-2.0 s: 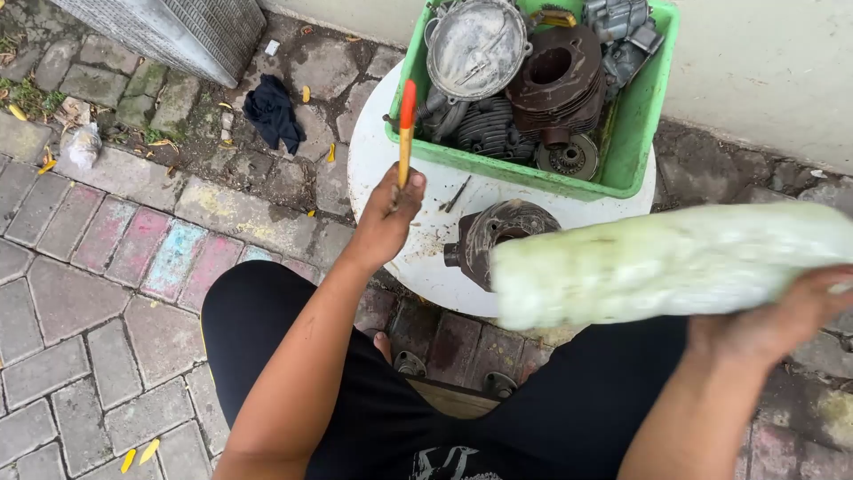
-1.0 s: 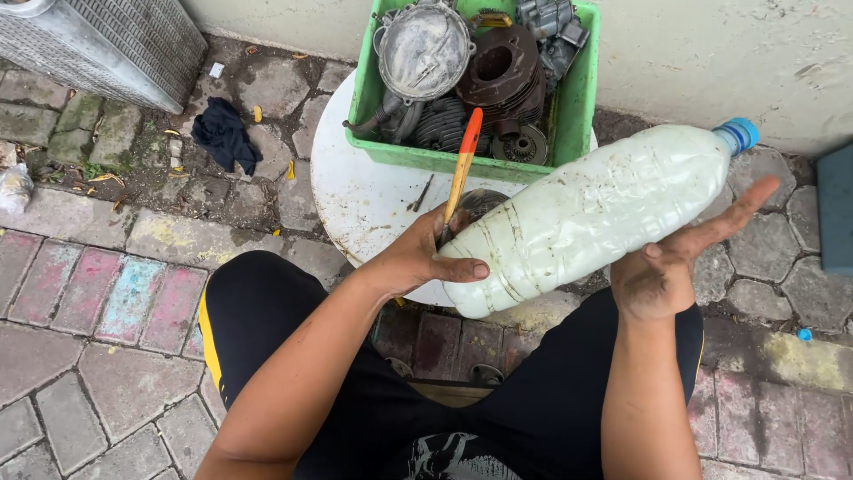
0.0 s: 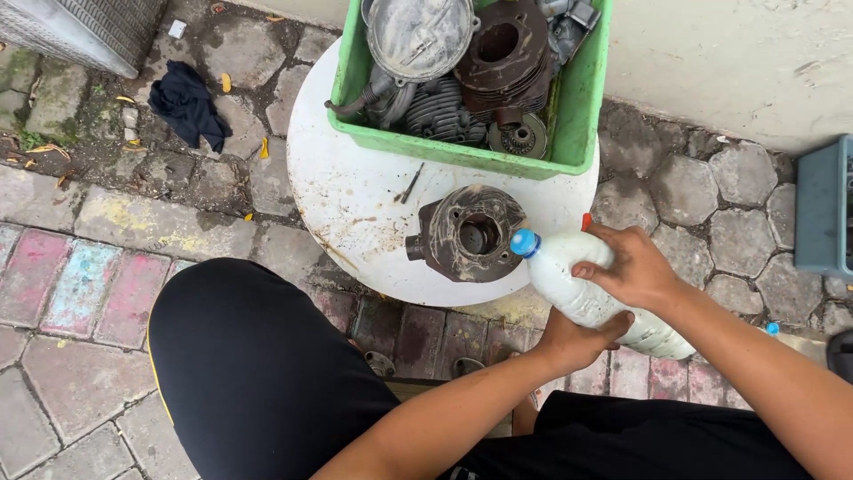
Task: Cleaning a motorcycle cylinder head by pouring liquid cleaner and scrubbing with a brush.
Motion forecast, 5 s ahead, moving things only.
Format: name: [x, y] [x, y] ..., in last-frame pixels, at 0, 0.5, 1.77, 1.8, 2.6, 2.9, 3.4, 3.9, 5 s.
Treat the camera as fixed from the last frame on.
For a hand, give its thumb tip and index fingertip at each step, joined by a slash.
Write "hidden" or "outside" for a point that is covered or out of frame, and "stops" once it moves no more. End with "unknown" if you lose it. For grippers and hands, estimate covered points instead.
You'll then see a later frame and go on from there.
plastic bottle with blue cap: [606, 293] [613, 296] [618, 215] [617, 214] [599, 229] [599, 236] [612, 281] [626, 301] [622, 213]
orange-handled brush: [586, 224] [596, 229] [567, 158] [566, 156] [544, 175] [538, 184] [568, 227] [584, 245] [572, 160]
left hand: [637, 309]/[623, 298] [642, 311]/[634, 300] [630, 238]/[611, 197] [630, 237]/[612, 197] [623, 256]/[614, 227] [618, 262]/[608, 233] [634, 303]/[632, 288] [640, 321]/[634, 298] [639, 232]/[633, 216]
right hand: [568, 269]/[581, 257] [576, 264]/[595, 259] [551, 213]/[573, 173] [549, 213]/[572, 173] [521, 222]/[545, 187] [513, 233]/[539, 190] [554, 272]/[573, 239] [572, 284]/[589, 256] [558, 201]/[576, 170]

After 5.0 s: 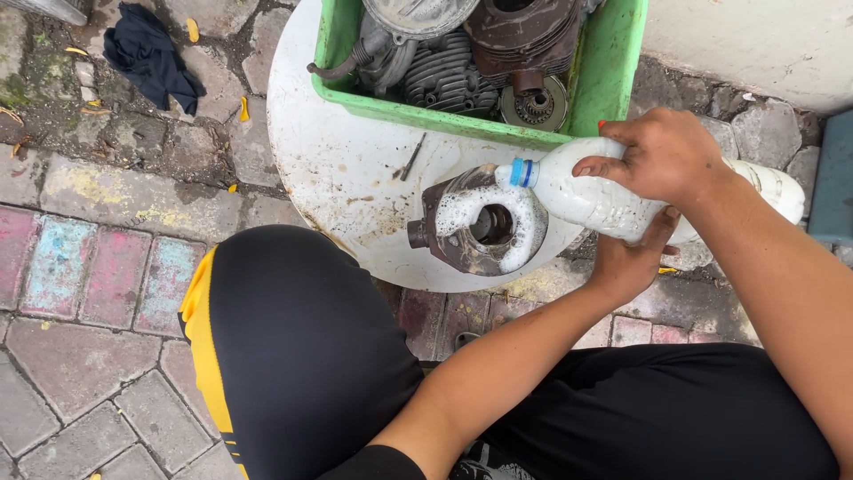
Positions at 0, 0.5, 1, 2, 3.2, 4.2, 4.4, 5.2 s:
plastic bottle with blue cap: [656, 191] [652, 178] [639, 204] [628, 261] [620, 271] [633, 208] [638, 203] hidden
orange-handled brush: [601, 127] [582, 115] hidden hidden [593, 243] [597, 273] [611, 269] [662, 236]
left hand: [676, 215]/[667, 194] [670, 206]/[656, 177] [661, 231]/[649, 199] [651, 287]/[644, 264] [601, 293]/[584, 268] [596, 306]/[580, 295] [611, 301]/[594, 287] [523, 266]/[524, 210]
right hand: [581, 175]/[602, 138] [556, 176]/[590, 140] [565, 181]/[581, 141] [546, 236]/[579, 221] [648, 310]/[635, 255] [659, 217]/[656, 191] [666, 208]/[661, 177] [635, 232]/[648, 235]

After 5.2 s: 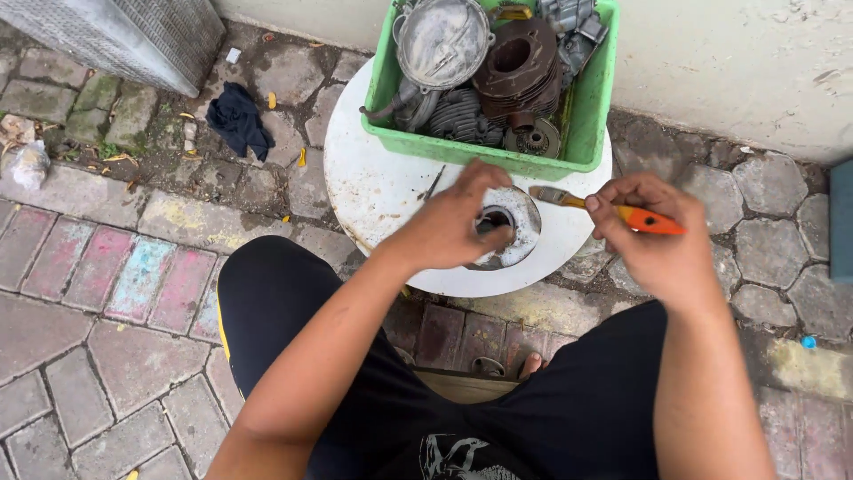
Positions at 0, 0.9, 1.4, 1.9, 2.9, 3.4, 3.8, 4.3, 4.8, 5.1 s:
orange-handled brush: [606, 211] [538, 217] [509, 236] [520, 233] [564, 253] [576, 254] [559, 245] [527, 236] [518, 220] [564, 213]
left hand: [508, 237]/[508, 197] [489, 270]/[471, 173] [487, 274]/[467, 180] [488, 274]/[469, 178] [489, 273]/[470, 179] [490, 273]/[471, 177] [490, 273]/[471, 178] [488, 270]/[470, 177] [487, 271]/[463, 186] [490, 271]/[463, 188]
right hand: [587, 209]/[597, 212] [529, 199]/[524, 204] [497, 227]/[499, 227] [501, 223]/[504, 233] [551, 231]/[558, 264] [561, 233]/[562, 257] [544, 234]/[546, 253] [515, 224]/[513, 240] [501, 204]/[496, 214] [549, 197]/[543, 214]

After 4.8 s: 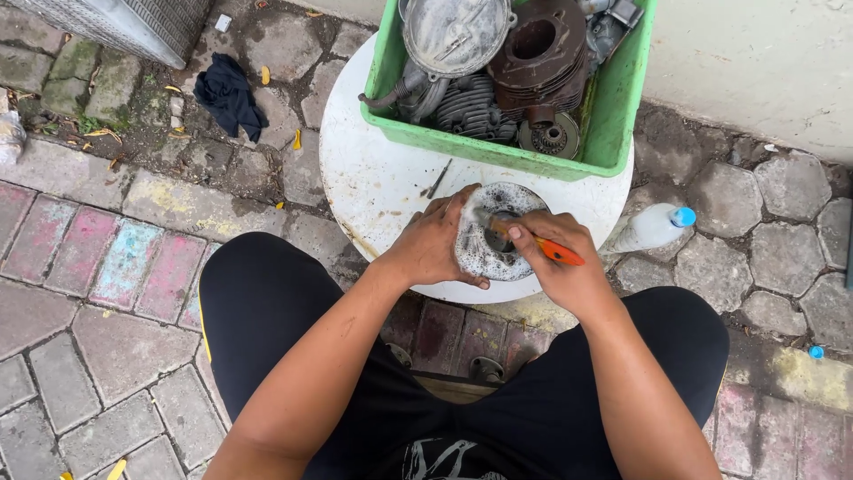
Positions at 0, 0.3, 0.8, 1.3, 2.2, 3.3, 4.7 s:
orange-handled brush: [533, 241] [586, 235] [588, 255] [572, 281] [617, 370] [570, 189] [507, 249]
left hand: [494, 288]/[470, 191] [497, 290]/[470, 193] [496, 290]/[473, 188] [499, 295]/[489, 186] [483, 300]/[496, 205] [452, 245]/[470, 169] [430, 250]/[463, 181]
right hand: [515, 222]/[508, 231] [570, 216]/[562, 234] [559, 239]/[558, 243] [553, 269]/[553, 268] [582, 345]/[571, 329] [542, 184]/[560, 208] [485, 246]/[474, 234]

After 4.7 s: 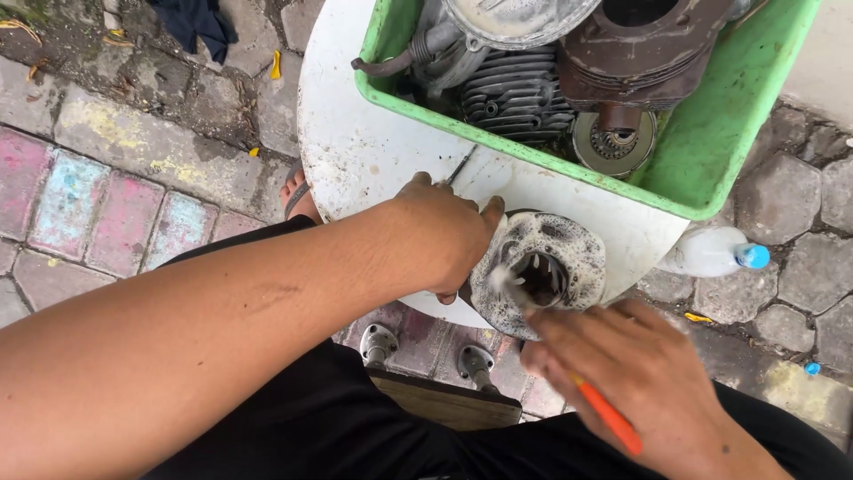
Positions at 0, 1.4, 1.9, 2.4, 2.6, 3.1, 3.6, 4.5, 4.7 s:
orange-handled brush: [568, 369] [565, 345] [603, 330] [558, 367] [621, 296] [671, 313] [663, 333] [555, 331] [546, 356]
left hand: [447, 302]/[503, 196] [451, 298]/[489, 193] [449, 298]/[490, 196] [437, 309]/[490, 194] [436, 308]/[490, 194] [438, 307]/[490, 193] [441, 306]/[488, 199] [437, 311]/[479, 214] [435, 303]/[462, 217]
right hand: [534, 355]/[520, 325] [543, 328]/[525, 303] [566, 317]/[557, 294] [532, 355]/[510, 322] [583, 292]/[569, 262] [631, 306]/[621, 301] [619, 331]/[616, 321] [517, 335]/[519, 342] [514, 360]/[510, 352]

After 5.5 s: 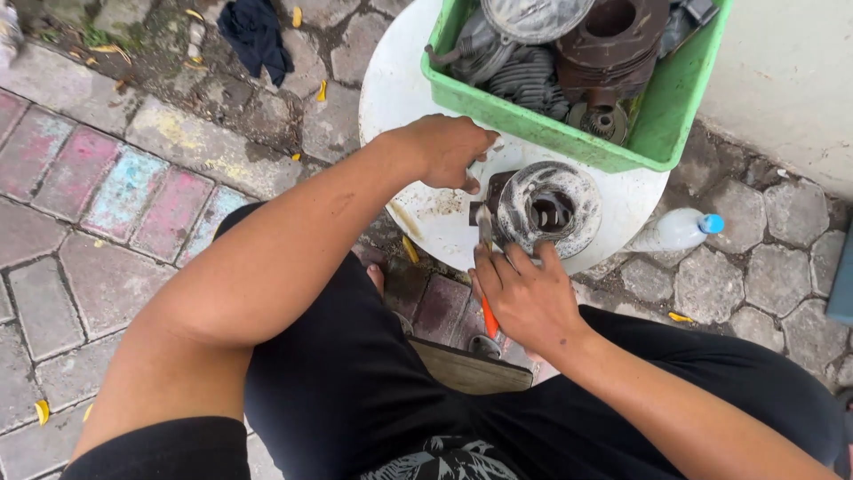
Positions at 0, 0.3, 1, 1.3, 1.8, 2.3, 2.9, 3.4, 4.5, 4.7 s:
orange-handled brush: [486, 277] [500, 290] [702, 232] [709, 240] [593, 292] [639, 248] [597, 277] [567, 302] [603, 280] [591, 288]
rusty motorcycle cylinder block: [545, 211] [545, 211] [551, 205] [535, 200] [534, 203] [533, 194] [550, 194] stops
left hand: [478, 193]/[479, 161] [465, 189]/[475, 157] [551, 258]/[540, 222] [564, 254]/[536, 211] [506, 249]/[520, 213] [521, 245]/[534, 212] [548, 244]/[536, 205] [551, 219]/[537, 202] stops
right hand: [491, 277]/[485, 262] [495, 275]/[503, 267] [672, 228]/[667, 239] [680, 236]/[672, 244] [580, 285]/[576, 274] [628, 238]/[612, 251] [580, 277]/[583, 275] [566, 291]/[564, 285] [596, 275]/[590, 274] [586, 280]/[583, 278]

